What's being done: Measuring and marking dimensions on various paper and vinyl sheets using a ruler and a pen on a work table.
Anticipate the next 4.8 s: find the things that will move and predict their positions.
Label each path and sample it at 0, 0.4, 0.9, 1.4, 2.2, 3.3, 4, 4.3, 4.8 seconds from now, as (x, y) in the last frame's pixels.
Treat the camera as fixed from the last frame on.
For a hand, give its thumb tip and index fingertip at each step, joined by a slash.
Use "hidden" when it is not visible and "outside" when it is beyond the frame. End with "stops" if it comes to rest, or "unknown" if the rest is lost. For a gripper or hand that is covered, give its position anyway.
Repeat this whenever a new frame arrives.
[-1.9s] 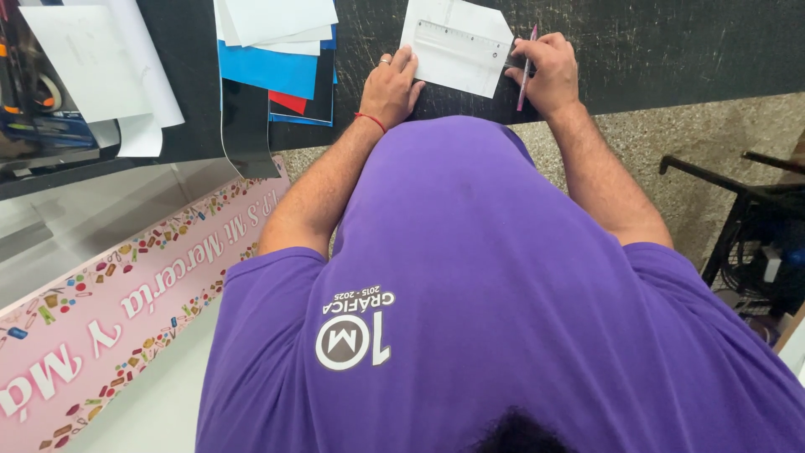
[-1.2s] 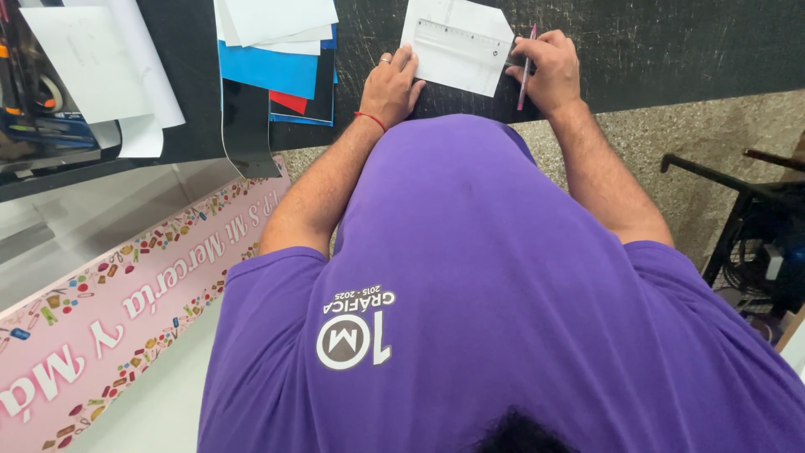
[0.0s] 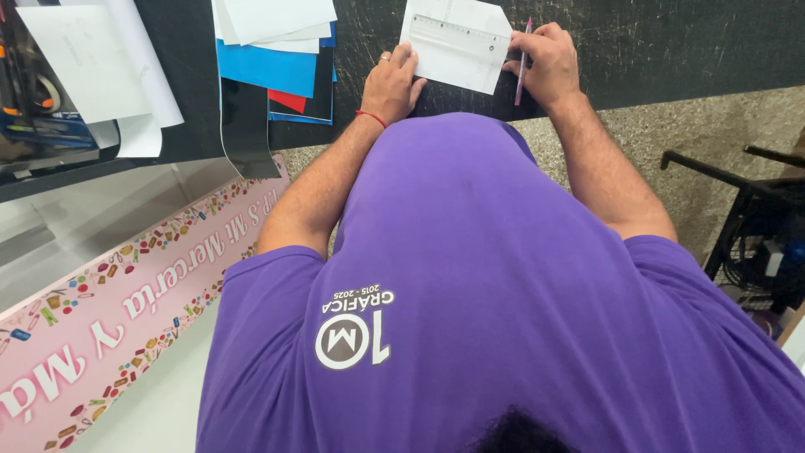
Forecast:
pink pen: (522, 63) (529, 62) (546, 46) (535, 30) (535, 27) (460, 22) (471, 19) (469, 20) (482, 13)
clear plastic ruler: (482, 42) (486, 40) (526, 29) (509, 17) (509, 16) (550, 2) stops
left hand: (424, 81)/(414, 59) (431, 67)/(413, 44) (419, 16)/(440, 1) (423, 86)/(424, 73) (426, 85)/(426, 73) (413, 108)/(431, 66) stops
right hand: (507, 69)/(512, 49) (512, 64)/(518, 43) (534, 44)/(535, 22) (525, 28)/(522, 7) (525, 28)/(521, 7) (439, 24)/(436, 21) (452, 19)/(450, 19) (451, 20)/(447, 20) (461, 12)/(458, 12)

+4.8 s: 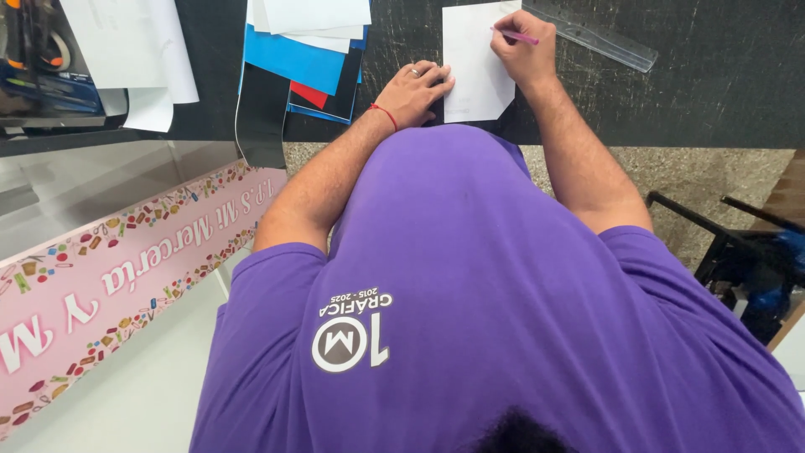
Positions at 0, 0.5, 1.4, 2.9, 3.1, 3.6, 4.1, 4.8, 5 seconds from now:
pink pen: (516, 35) (545, 29) (593, 26) outside outside (383, 51) (577, 56) (573, 22) (540, 17)
clear plastic ruler: (584, 35) (584, 35) (548, 2) (535, 17) (535, 17) (535, 17) (545, 11) outside (499, 18)
white sheet with a cut corner: (479, 63) (480, 67) (452, 55) (107, 65) (107, 60) (123, 26) stops
white rectangular sheet: (317, 11) (317, 11) (317, 11) (320, 4) outside (336, 7) (428, 34) (452, 42) (454, 40)
left hand: (431, 116)/(454, 80) (445, 120)/(453, 74) (434, 79)/outside (60, 51)/(37, 35) (84, 50)/(61, 36) (249, 26)/outside (420, 58)/(404, 33) (442, 77)/(416, 37) (449, 72)/(435, 23)
right hand: (496, 31)/(493, 31) (525, 13)/(522, 10) (576, 45)/(587, 19) (342, 33)/outside (349, 44)/outside (371, 33)/(380, 47) (545, 58)/(567, 42) (562, 32)/(563, 24) (535, 19)/(531, 21)

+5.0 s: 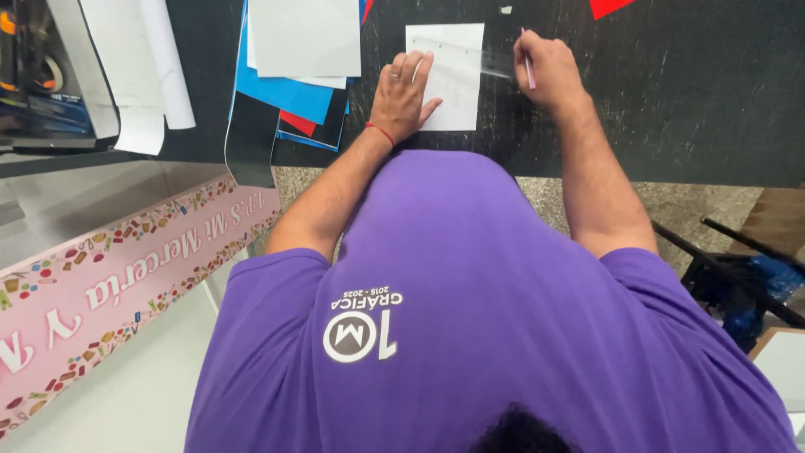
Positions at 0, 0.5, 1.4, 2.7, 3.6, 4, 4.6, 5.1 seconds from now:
pink pen: (527, 60) (526, 55) (525, 65) (511, 111) (544, 119) (524, 92) (473, 88) (475, 84)
clear plastic ruler: (488, 60) (485, 48) (485, 53) (484, 87) (500, 92) (568, 83) stops
white rectangular sheet: (445, 77) (443, 82) (443, 82) (463, 77) (466, 82) stops
left hand: (440, 106)/(428, 61) (440, 106)/(427, 58) (438, 106)/(427, 58) (446, 113)/(451, 62) (442, 113)/(433, 69) (439, 109)/(443, 86) (445, 124)/(442, 86) (445, 124)/(441, 87)
right hand: (522, 62)/(518, 64) (522, 69)/(521, 54) (518, 55)/(519, 63) (499, 108)/(504, 109) (524, 121)/(538, 113) (508, 77)/(499, 69) (451, 84)/(454, 83) (453, 81)/(457, 80)

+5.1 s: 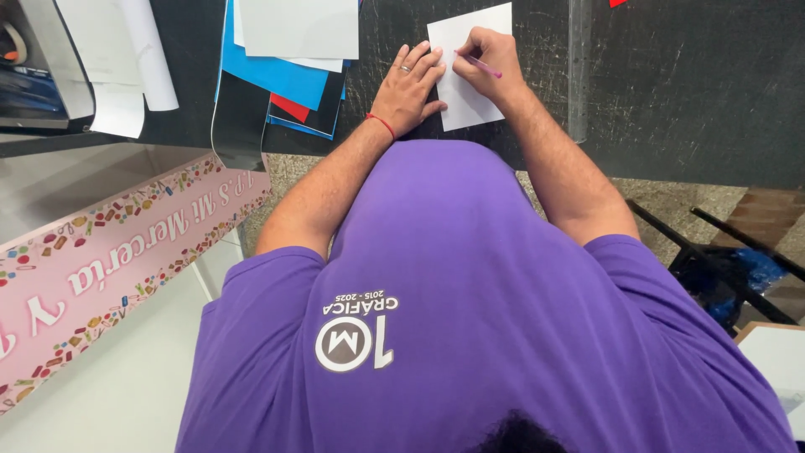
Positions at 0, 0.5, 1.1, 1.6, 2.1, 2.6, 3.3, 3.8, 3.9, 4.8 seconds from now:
pink pen: (479, 64) (491, 62) (497, 63) (497, 64) (502, 66) (583, 123) (426, 94) (359, 79) (384, 83) (571, 107)
white rectangular sheet: (470, 68) (470, 68) (470, 68) (470, 68) (468, 69) (466, 72) (136, 96) (113, 74) (94, 46) (94, 46)
pale vinyl sheet with yellow backing: (301, 25) (301, 25) (301, 25) (301, 25) (301, 25) (301, 25) (301, 25) (295, 30) (304, 29) (427, 79)
left hand: (445, 106)/(443, 66) (446, 107)/(443, 67) (446, 107)/(443, 67) (446, 108)/(442, 68) (448, 104)/(439, 66) (433, 72)/(419, 34) (150, 108)/(144, 103) (170, 99)/(148, 104) (197, 91)/(175, 86) (411, 112)/(380, 85)
right hand: (456, 60)/(461, 60) (469, 55)/(473, 56) (475, 56)/(478, 58) (476, 56)/(479, 58) (483, 57)/(488, 60) (570, 92)/(568, 88) (406, 80)/(400, 65) (350, 48)/(355, 63) (358, 54)/(372, 65) (557, 107)/(586, 95)

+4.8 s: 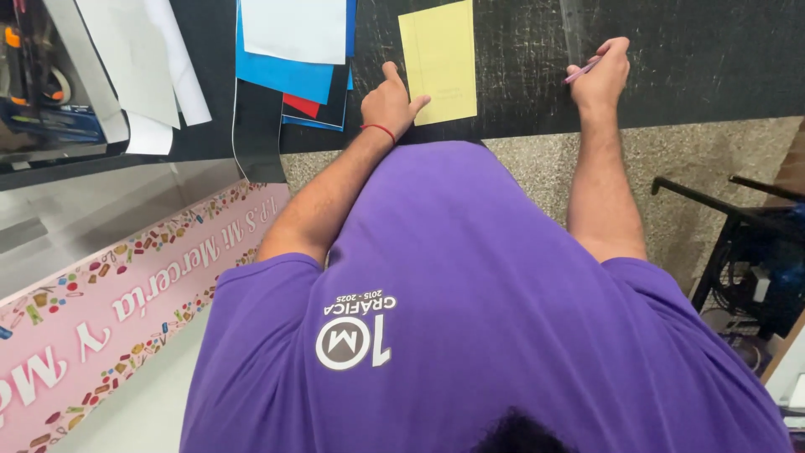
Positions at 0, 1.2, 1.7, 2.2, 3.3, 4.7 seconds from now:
pink pen: (586, 68) (545, 51) (542, 42) (541, 40) (559, 39) (572, 88)
clear plastic ruler: (574, 31) (494, 42) (494, 40) (494, 40) (492, 19) (575, 39)
pale vinyl sheet with yellow backing: (439, 62) (450, 70) (450, 70) (450, 70) (450, 65) (455, 66)
left hand: (427, 99)/(395, 76) (421, 121)/(423, 84) (421, 121)/(422, 84) (422, 121)/(423, 84) (430, 118)/(428, 76) (447, 108)/(435, 82)
right hand: (571, 71)/(599, 52) (521, 42)/(545, 32) (518, 38)/(542, 25) (516, 39)/(542, 27) (530, 28)/(552, 25) (565, 73)/(578, 70)

